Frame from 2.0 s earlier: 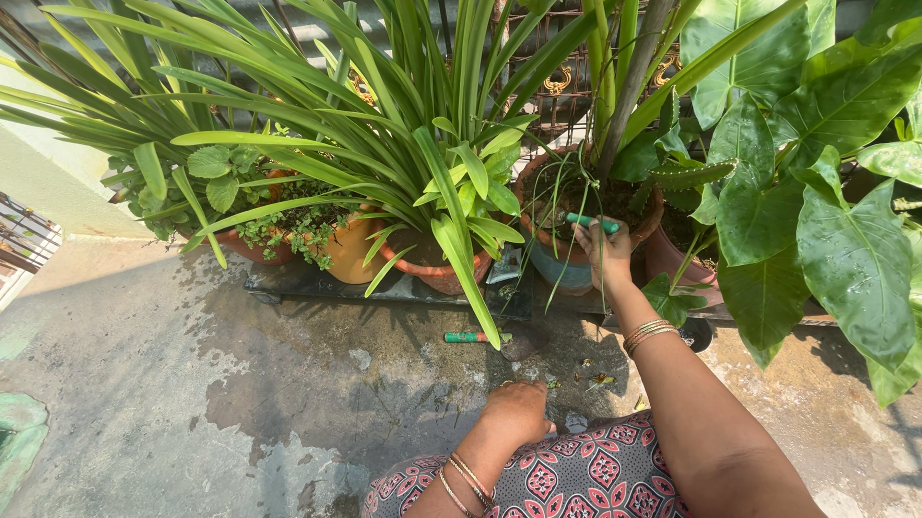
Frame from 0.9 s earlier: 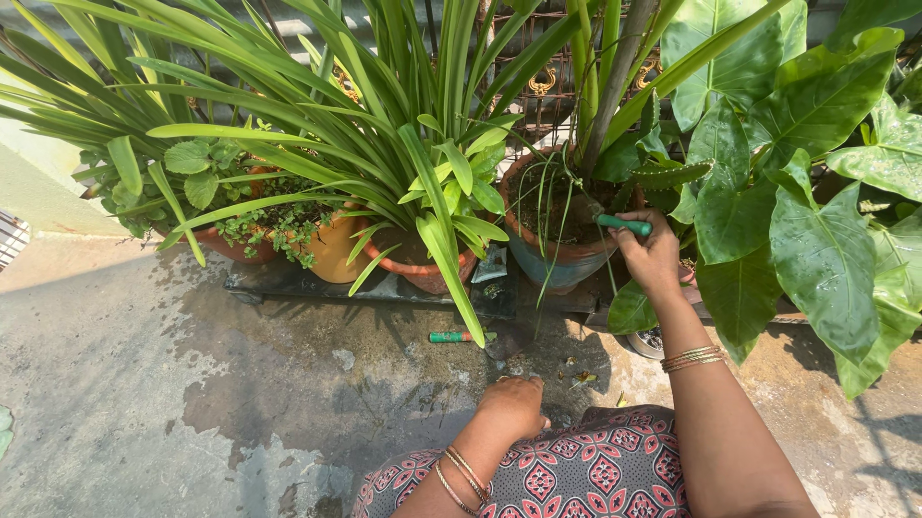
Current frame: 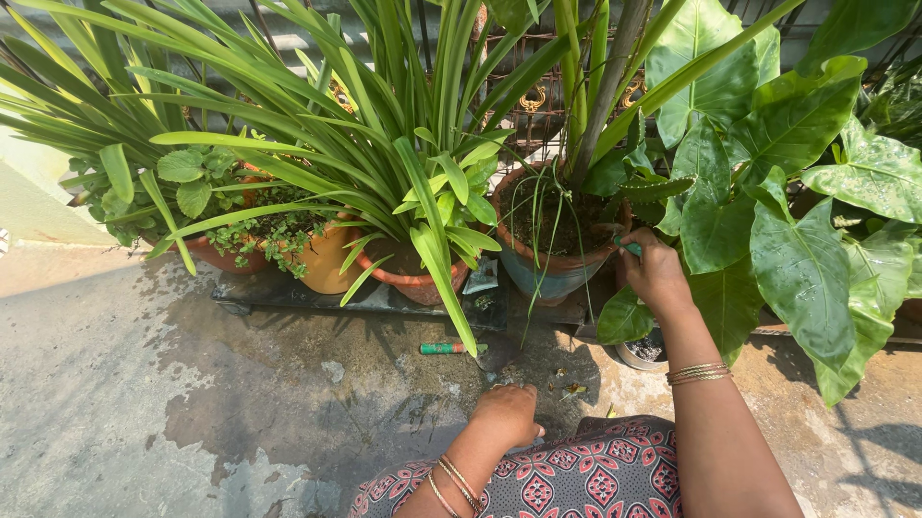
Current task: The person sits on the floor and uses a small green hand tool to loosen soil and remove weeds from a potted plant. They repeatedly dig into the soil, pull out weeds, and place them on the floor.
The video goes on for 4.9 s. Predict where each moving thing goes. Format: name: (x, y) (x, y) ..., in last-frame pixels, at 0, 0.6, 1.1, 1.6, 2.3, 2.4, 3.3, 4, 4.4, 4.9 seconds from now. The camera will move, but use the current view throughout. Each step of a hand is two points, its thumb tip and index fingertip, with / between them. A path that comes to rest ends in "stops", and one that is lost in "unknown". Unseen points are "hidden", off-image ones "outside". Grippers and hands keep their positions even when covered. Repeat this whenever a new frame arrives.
small green-handled hand trowel: (619, 242) (590, 242) (621, 237) (618, 241) (618, 255) (621, 257) (617, 242) (607, 236) (606, 242) (636, 254)
right hand: (623, 251)/(628, 238) (597, 244)/(605, 236) (631, 249)/(627, 236) (629, 258)/(624, 244) (627, 275)/(635, 261) (632, 284)/(632, 265) (625, 265)/(624, 245) (612, 256)/(609, 240) (613, 262)/(612, 245) (639, 273)/(645, 257)

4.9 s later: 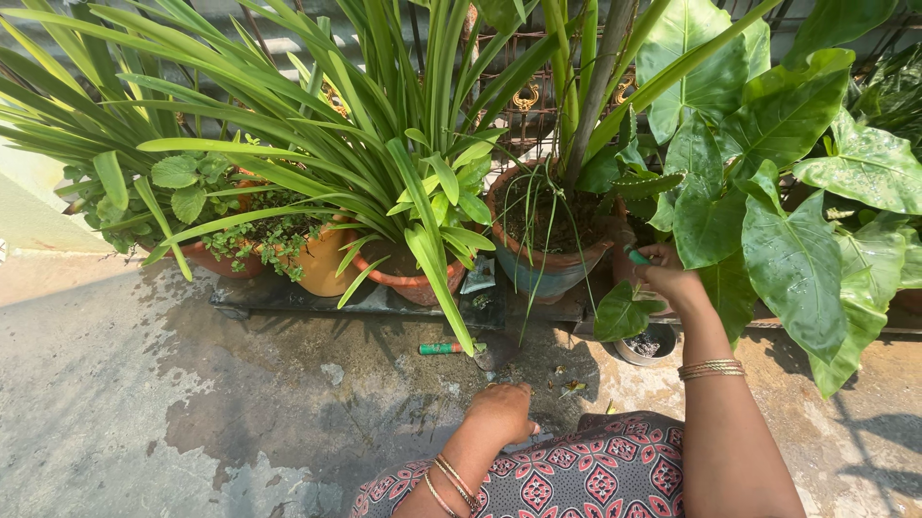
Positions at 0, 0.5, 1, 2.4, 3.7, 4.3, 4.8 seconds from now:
small green-handled hand trowel: (631, 252) (631, 220) hidden (643, 224) (523, 243) hidden hidden
left hand: (536, 434)/(518, 397) (539, 423)/(524, 387) (526, 422)/(508, 388) (550, 437)/(529, 399) (509, 437)/(489, 401) stops
right hand: (635, 271)/(641, 254) (633, 235)/(639, 224) (617, 212)/(625, 197) (642, 227)/(646, 219) (536, 259)/(524, 250) (519, 272)/(515, 261) (514, 268)/(515, 255)

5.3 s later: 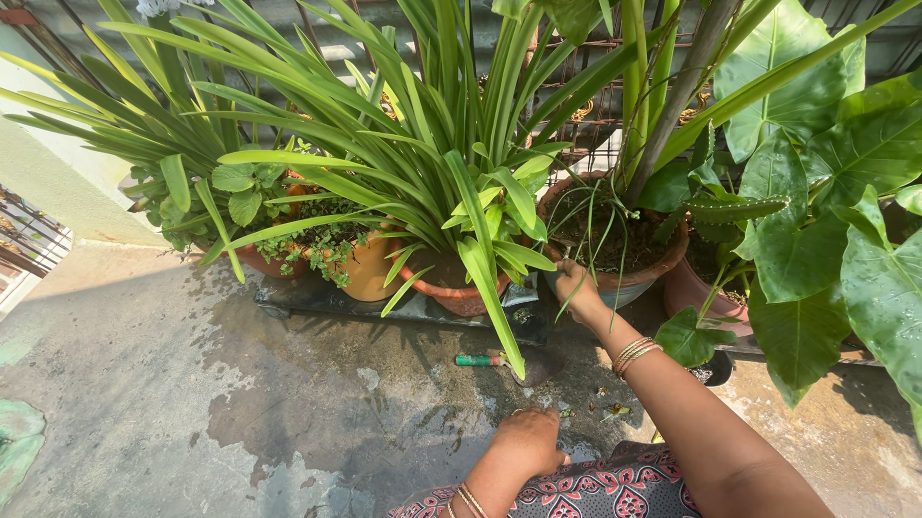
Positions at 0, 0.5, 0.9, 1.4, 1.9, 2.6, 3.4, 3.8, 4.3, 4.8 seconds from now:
small green-handled hand trowel: (563, 268) (580, 253) (622, 250) (628, 262) (610, 251) (611, 262) (652, 274) (634, 278) (547, 308) (497, 300)
left hand: (565, 465)/(544, 425) (575, 468)/(553, 427) (582, 466)/(562, 424) (593, 464)/(571, 421) (592, 457)/(572, 416) (599, 456)/(577, 414) (606, 460)/(582, 417) (600, 458)/(577, 419) (561, 444)/(539, 406) (534, 374)/(524, 326)
right hand: (565, 278)/(556, 266) (579, 269)/(567, 253) (623, 244)/(614, 233) (627, 271)/(615, 259) (616, 284)/(627, 268) (614, 281)/(621, 300) (653, 290)/(655, 298) (637, 292)/(651, 293) (569, 331)/(569, 311) (498, 306)/(497, 301)

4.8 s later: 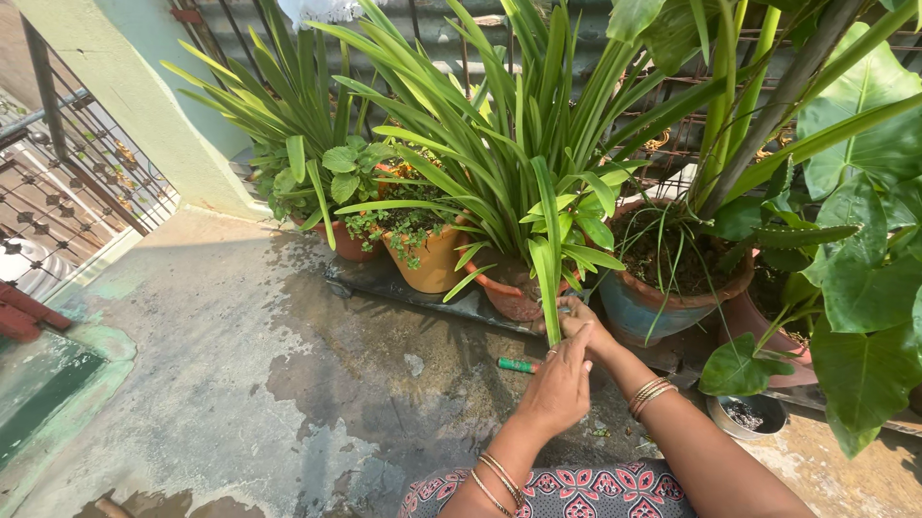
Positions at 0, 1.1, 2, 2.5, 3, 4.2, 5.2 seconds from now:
small green-handled hand trowel: (552, 305) (558, 260) (523, 270) (526, 278) (528, 286) (488, 282) (400, 228)
left hand: (588, 364)/(586, 318) (592, 379)/(588, 332) (589, 362)/(577, 316) (570, 362)/(567, 314) (593, 359)/(587, 313) (581, 343)/(574, 303) (562, 342)/(546, 316)
right hand: (552, 310)/(551, 306) (547, 264)/(556, 259) (512, 252)/(519, 255) (509, 271)/(512, 262) (527, 290)/(522, 276) (498, 300)/(495, 296) (413, 232)/(407, 223)

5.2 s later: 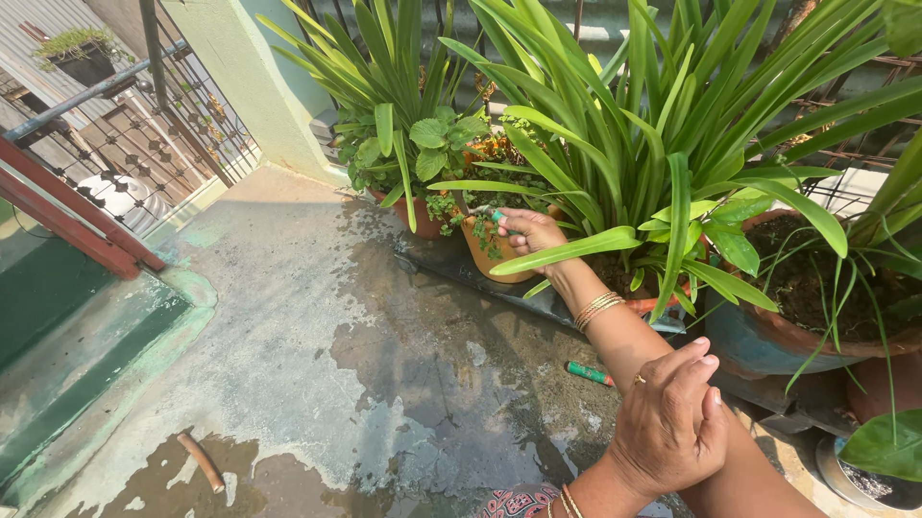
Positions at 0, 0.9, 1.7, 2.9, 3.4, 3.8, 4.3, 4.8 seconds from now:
small green-handled hand trowel: (490, 216) (635, 294) (628, 292) (646, 291) (642, 290) (639, 289) stops
left hand: (711, 394)/(703, 364) (795, 441)/(812, 399) (791, 452)/(809, 410) stops
right hand: (505, 222)/(498, 211) (654, 314)/(649, 291) (643, 318)/(630, 291) (662, 313)/(654, 307) (656, 304)/(640, 293) (657, 304)/(648, 291) (655, 310)/(643, 302) (662, 302)/(658, 294)

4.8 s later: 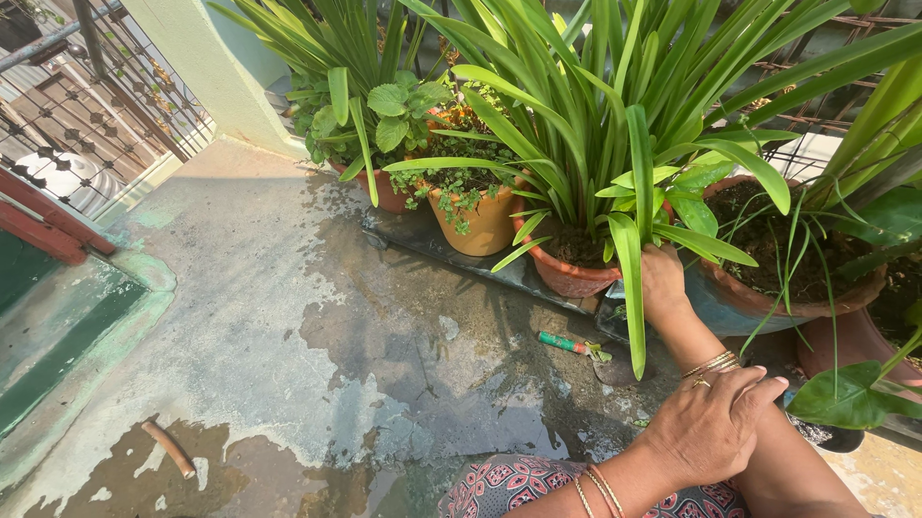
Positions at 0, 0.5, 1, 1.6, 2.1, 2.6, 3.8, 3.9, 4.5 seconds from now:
small green-handled hand trowel: (604, 263) (603, 264) (596, 260) (587, 256) hidden hidden (602, 287) (601, 289) (601, 303)
left hand: (751, 422)/(770, 381) (752, 425)/(771, 383) (756, 424)/(772, 384) (757, 429)/(777, 384) (755, 428)/(777, 385) (765, 432)/(789, 392) (793, 441)/(823, 406) (795, 441)/(823, 406) (796, 448)/(826, 409)
right hand: (632, 275)/(628, 268) (619, 282)/(604, 267) (645, 266)/(643, 257) (617, 278)/(599, 263) (634, 278)/(631, 267) (630, 279)/(639, 271) (615, 328)/(613, 287) (611, 334)/(610, 293) (616, 345)/(607, 308)

